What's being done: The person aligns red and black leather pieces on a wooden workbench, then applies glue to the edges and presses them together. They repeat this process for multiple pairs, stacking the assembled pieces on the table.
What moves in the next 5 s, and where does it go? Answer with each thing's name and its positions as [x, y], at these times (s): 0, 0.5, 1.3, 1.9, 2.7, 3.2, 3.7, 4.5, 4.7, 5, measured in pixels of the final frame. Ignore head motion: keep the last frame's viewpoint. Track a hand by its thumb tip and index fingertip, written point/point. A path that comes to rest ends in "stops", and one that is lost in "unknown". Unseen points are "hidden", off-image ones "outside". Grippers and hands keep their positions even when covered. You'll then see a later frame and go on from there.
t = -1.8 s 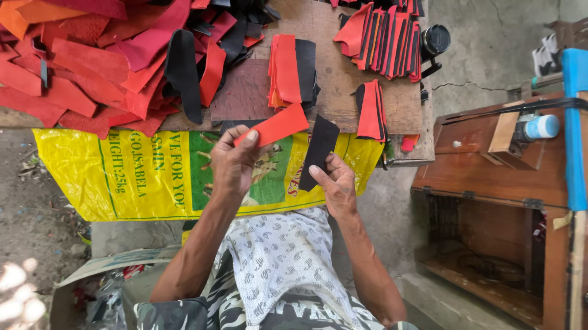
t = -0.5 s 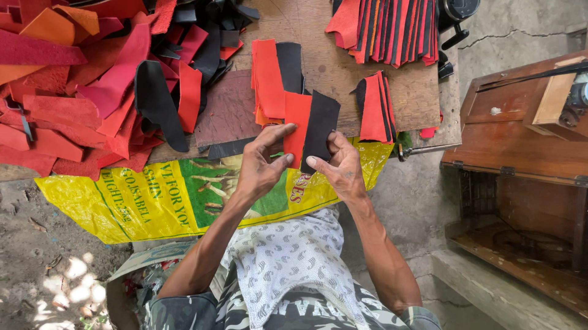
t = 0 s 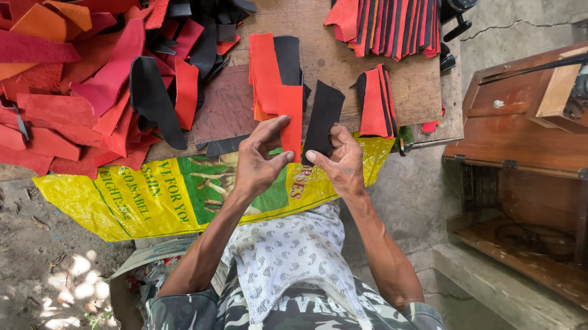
red leather strip: [290, 122] [303, 130] [285, 176] [286, 195] [279, 204] [278, 216] [280, 220] [274, 219] [275, 220] [278, 224]
angular black leather piece: [322, 122] [329, 130] [316, 173] [310, 193] [305, 202] [304, 213] [304, 220] [303, 221] [305, 218] [304, 230]
left hand: [294, 154]/[289, 115] [304, 161]/[300, 126] [288, 210]/[285, 174] [286, 230]/[284, 196] [280, 239]/[277, 204] [280, 249]/[277, 216] [279, 253]/[279, 221] [281, 249]/[273, 218] [281, 249]/[272, 219] [282, 252]/[274, 223]
right hand: [309, 152]/[319, 128] [318, 160]/[336, 127] [301, 214]/[308, 181] [299, 232]/[305, 201] [293, 242]/[298, 211] [292, 254]/[296, 222] [292, 261]/[296, 229] [289, 254]/[294, 231] [290, 251]/[296, 226] [288, 261]/[293, 236]

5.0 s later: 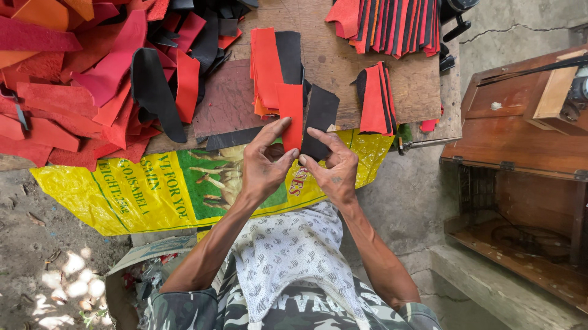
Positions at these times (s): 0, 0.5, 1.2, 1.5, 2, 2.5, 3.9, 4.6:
red leather strip: [291, 119] [295, 132] [295, 137] [295, 137] [296, 140] [295, 148] [300, 147] [301, 155]
angular black leather piece: [319, 123] [321, 135] [322, 140] [323, 140] [320, 148] [319, 154] [326, 154] [324, 163]
left hand: [296, 151]/[287, 118] [301, 157]/[304, 126] [302, 156]/[302, 130] [304, 157]/[303, 131] [303, 160]/[302, 127] [300, 161]/[304, 136] [309, 157]/[304, 130] [309, 157]/[305, 135]
right hand: [302, 157]/[308, 130] [311, 158]/[315, 132] [313, 160]/[316, 138] [313, 161]/[316, 138] [312, 157]/[316, 136] [313, 163]/[317, 142] [320, 161]/[325, 139] [320, 161]/[325, 141]

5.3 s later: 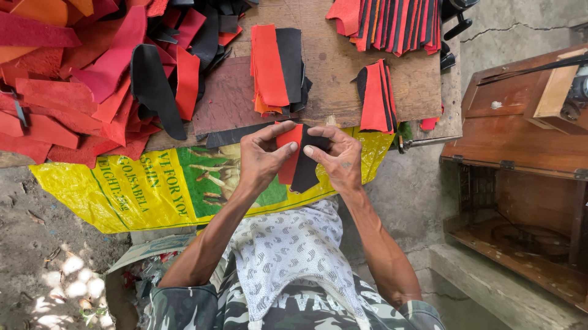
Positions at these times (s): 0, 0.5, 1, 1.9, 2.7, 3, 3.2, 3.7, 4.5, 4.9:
red leather strip: [288, 154] [285, 156] [286, 168] [284, 174] [283, 176] [276, 176] [272, 176] [272, 176] [269, 181] [273, 178]
angular black leather piece: [309, 159] [304, 162] [308, 173] [303, 178] [304, 180] [298, 181] [293, 180] [291, 181] [293, 184] [297, 180]
left hand: [296, 145]/[292, 122] [293, 147]/[287, 125] [292, 151]/[287, 134] [290, 152]/[286, 138] [289, 156]/[286, 143] [281, 154]/[279, 141] [278, 154]/[276, 142] [279, 155]/[275, 144] [273, 157]/[271, 144] [277, 158]/[276, 148]
right hand: [307, 149]/[310, 131] [302, 150]/[307, 133] [304, 152]/[308, 139] [303, 152]/[306, 145] [304, 155]/[309, 141] [296, 157]/[295, 154] [290, 157]/[291, 158] [289, 163]/[289, 162] [285, 168]/[278, 156] [286, 165]/[280, 158]

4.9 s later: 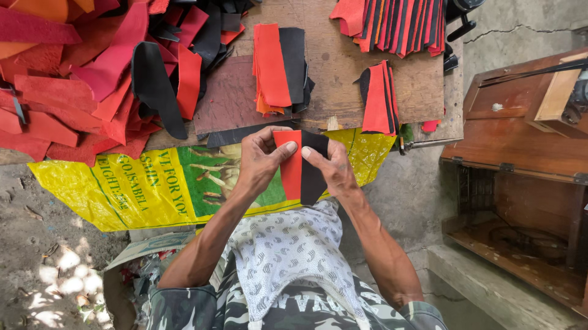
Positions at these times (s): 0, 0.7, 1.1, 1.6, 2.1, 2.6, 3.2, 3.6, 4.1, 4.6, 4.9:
red leather strip: [289, 164] [296, 161] [295, 162] [296, 162] [297, 163] [297, 156] [290, 154] [286, 138] [300, 122] [296, 60] [296, 60]
angular black leather piece: [313, 167] [323, 163] [320, 168] [320, 168] [324, 167] [323, 159] [318, 152] [319, 135] [331, 126] [329, 61] [329, 61]
left hand: [294, 143]/[293, 133] [303, 148]/[302, 133] [305, 152]/[301, 135] [305, 153]/[304, 138] [306, 151]/[305, 141] [310, 151]/[308, 140] [311, 158]/[305, 150] [312, 146]/[306, 135] [321, 126]/[308, 96] [394, 82]/[415, 42] [411, 138]/[431, 118]
right hand: [303, 151]/[296, 144] [317, 154]/[308, 138] [315, 159]/[312, 153] [314, 158]/[308, 151] [315, 167]/[307, 157] [312, 173]/[325, 176] [313, 178]/[311, 168] [317, 177]/[312, 176] [320, 169]/[316, 164] [475, 128]/[485, 96] [454, 133]/[461, 103]

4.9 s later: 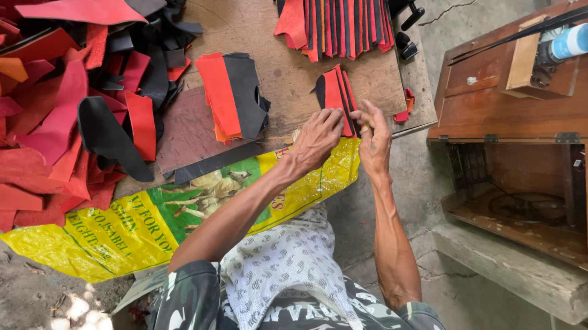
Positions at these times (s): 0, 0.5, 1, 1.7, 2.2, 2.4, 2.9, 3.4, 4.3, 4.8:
tapered red leather piece: hidden [339, 123] [226, 161] [150, 168] [213, 150] [217, 150] [219, 149] [225, 151] stops
rounded black leather piece: hidden [345, 113] [233, 194] [247, 152] [245, 144] [251, 143] [253, 142] [260, 144] stops
left hand: [330, 139]/[341, 120] [330, 118]/[334, 104] [226, 175]/[220, 150] [132, 160]/[141, 155] [225, 174]/[212, 140] [230, 179]/[214, 137] [232, 179]/[215, 133] [240, 185]/[221, 136] [242, 183]/[228, 143] [239, 183]/[224, 141]
right hand: [366, 128]/[365, 102] [348, 128]/[352, 115] [274, 164]/[268, 138] [271, 156]/[286, 141] [249, 175]/[251, 145] [252, 173]/[255, 143] [255, 172]/[258, 142] [260, 175]/[264, 146] [257, 185]/[257, 160] [256, 187]/[258, 157]

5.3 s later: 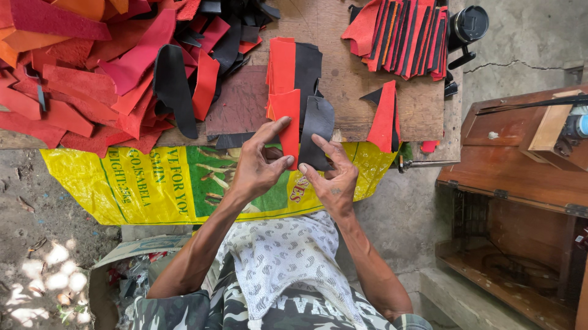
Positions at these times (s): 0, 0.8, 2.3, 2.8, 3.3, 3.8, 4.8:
tapered red leather piece: [287, 126] [294, 130] [296, 140] [298, 142] [294, 149] [294, 152] [290, 156]
rounded black leather piece: [317, 132] [323, 137] [325, 147] [323, 149] [320, 158] [320, 159] [316, 163]
left hand: [289, 160]/[287, 118] [295, 166]/[293, 119] [302, 158]/[297, 132] [302, 160]/[299, 135] stops
right hand: [302, 168]/[314, 139] [312, 161]/[317, 139] [312, 164]/[319, 143] [311, 164]/[318, 143] stops

